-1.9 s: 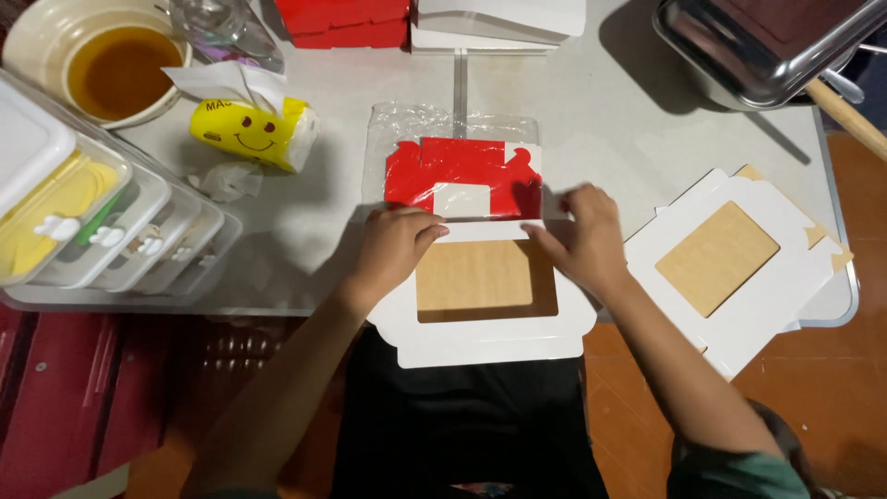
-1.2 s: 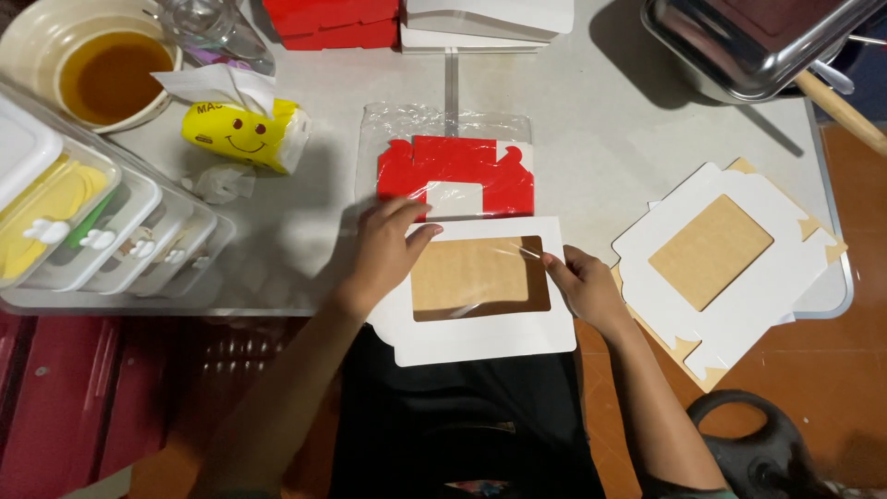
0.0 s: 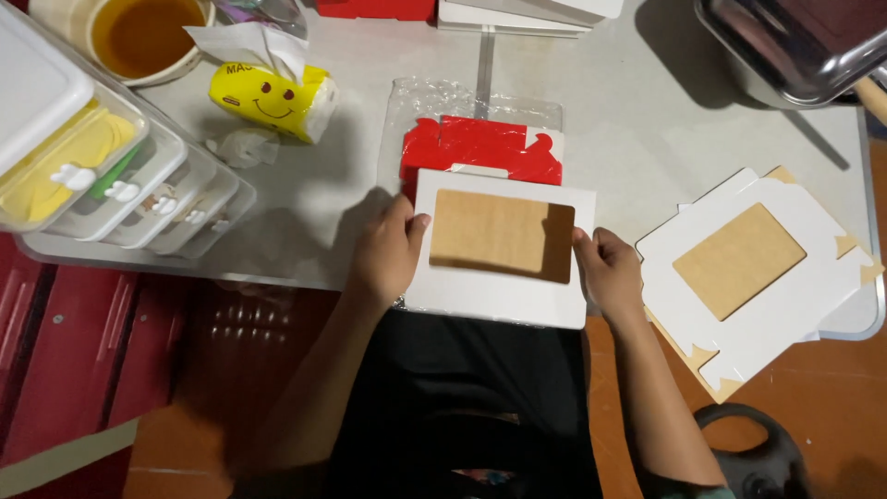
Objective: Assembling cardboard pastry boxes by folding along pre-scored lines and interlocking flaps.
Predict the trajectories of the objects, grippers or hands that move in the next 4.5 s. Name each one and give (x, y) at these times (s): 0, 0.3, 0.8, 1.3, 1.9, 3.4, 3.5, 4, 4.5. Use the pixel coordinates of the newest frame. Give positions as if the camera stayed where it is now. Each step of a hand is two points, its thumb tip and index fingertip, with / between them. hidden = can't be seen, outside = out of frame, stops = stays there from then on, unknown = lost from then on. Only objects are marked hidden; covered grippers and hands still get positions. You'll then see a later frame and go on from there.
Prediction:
white cardboard pastry box with window: (500, 247) (512, 233) (512, 234) (511, 227) (512, 225) (510, 221) stops
left hand: (426, 218)/(408, 222) (462, 280)/(435, 231) (464, 302)/(453, 266) (449, 283)/(447, 264) (490, 280)/(466, 266) (417, 261)/(396, 212) (404, 258)/(400, 209) (386, 196)/(392, 172) (411, 173)/(412, 160)
right hand: (579, 233)/(589, 267) (564, 280)/(582, 273) (571, 306)/(584, 276) (569, 291)/(580, 275) (536, 286)/(554, 282) (543, 297)/(590, 241) (563, 294)/(602, 237) (643, 207)/(638, 194) (622, 205)/(603, 171)

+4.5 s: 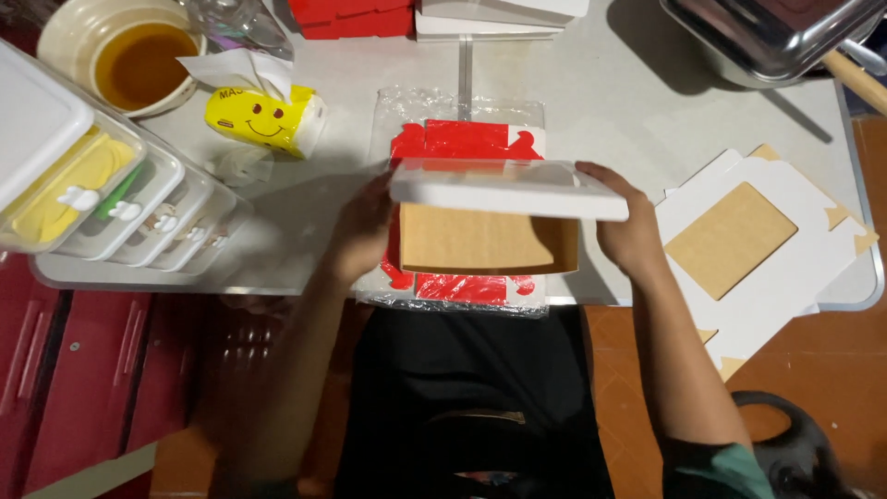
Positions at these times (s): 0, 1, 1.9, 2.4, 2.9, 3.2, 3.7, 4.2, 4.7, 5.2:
white cardboard pastry box with window: (493, 215) (487, 219) (485, 219) (481, 219) (477, 220) (476, 220) (472, 220) (471, 214) stops
left hand: (396, 180)/(398, 168) (385, 183)/(398, 205) (384, 188)/(403, 189) (398, 217)/(400, 184) (396, 222)/(390, 194) (402, 221)/(391, 205) (396, 218)/(389, 211) (374, 195)/(386, 192) (395, 202)/(397, 187) (382, 192)/(380, 192)
right hand: (600, 193)/(579, 162) (591, 202)/(572, 178) (580, 223)/(572, 186) (556, 254)/(570, 201) (542, 266)/(568, 202) (541, 268)/(568, 203) (541, 266)/(565, 202) (536, 271)/(565, 203) (542, 269)/(563, 203) (536, 269)/(558, 197)

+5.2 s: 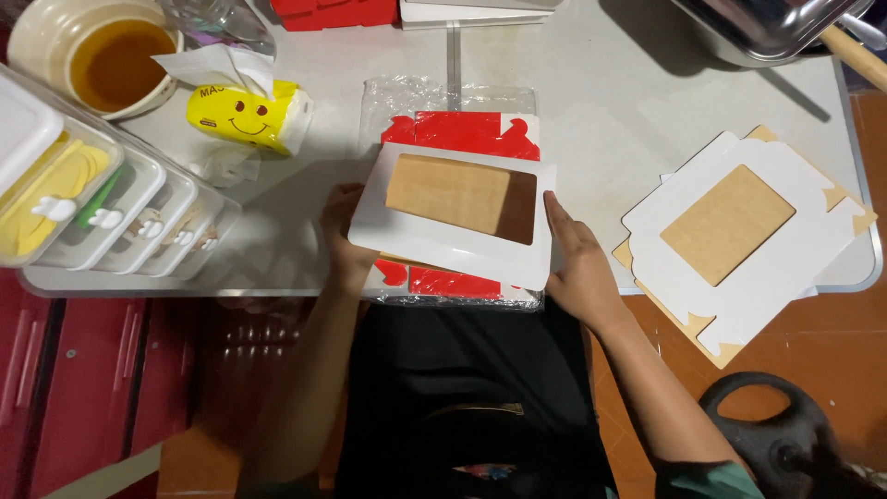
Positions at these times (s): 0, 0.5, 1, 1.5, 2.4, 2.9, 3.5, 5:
white cardboard pastry box with window: (456, 212) (461, 212) (481, 211) (493, 220) (489, 228) (504, 229) (500, 230) (508, 240)
left hand: (370, 189)/(369, 190) (381, 196)/(385, 198) (429, 254)/(398, 187) (490, 278)/(438, 207) (481, 274)/(451, 225) (472, 272)/(453, 231) (472, 274)/(448, 229) (458, 285)/(419, 237)
right hand: (529, 263)/(550, 190) (555, 264)/(539, 205) (554, 331)/(561, 208) (550, 362)/(532, 243) (513, 319)/(504, 265) (591, 293)/(573, 254) (563, 289)/(546, 251) (442, 361)/(447, 249)

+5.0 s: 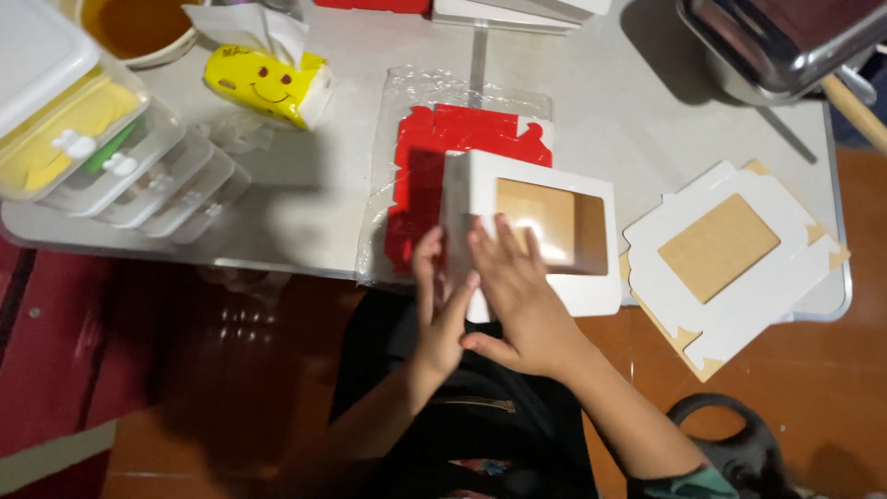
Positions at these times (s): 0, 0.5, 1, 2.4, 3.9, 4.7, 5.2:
white cardboard pastry box with window: (531, 236) (474, 242) (465, 246) (484, 268) (496, 209) stops
left hand: (475, 275)/(438, 225) (393, 280)/(382, 247) (371, 251)/(388, 245) (397, 266)/(393, 218) (454, 262)/(456, 235) (495, 242)/(491, 250) (421, 226)/(423, 232)
right hand: (456, 348)/(472, 237) (633, 268)/(652, 222) (619, 298)/(621, 252) (595, 264)/(581, 252) (518, 282)/(523, 249) (503, 259)/(502, 252) (562, 253)/(550, 249)

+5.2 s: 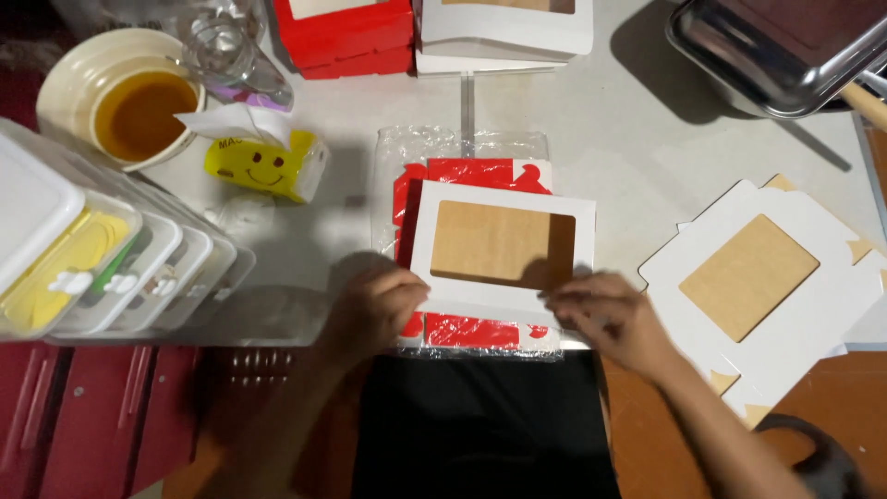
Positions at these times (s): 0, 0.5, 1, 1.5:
white cardboard pastry box with window: (503, 249) (508, 276) stops
left hand: (420, 289)/(423, 295) (485, 33)/(493, 29) (487, 65)/(487, 24) (478, 44)/(484, 28)
right hand: (568, 305)/(555, 301) (524, 35)/(520, 24) (500, 57)/(506, 17) (505, 34)/(505, 17)

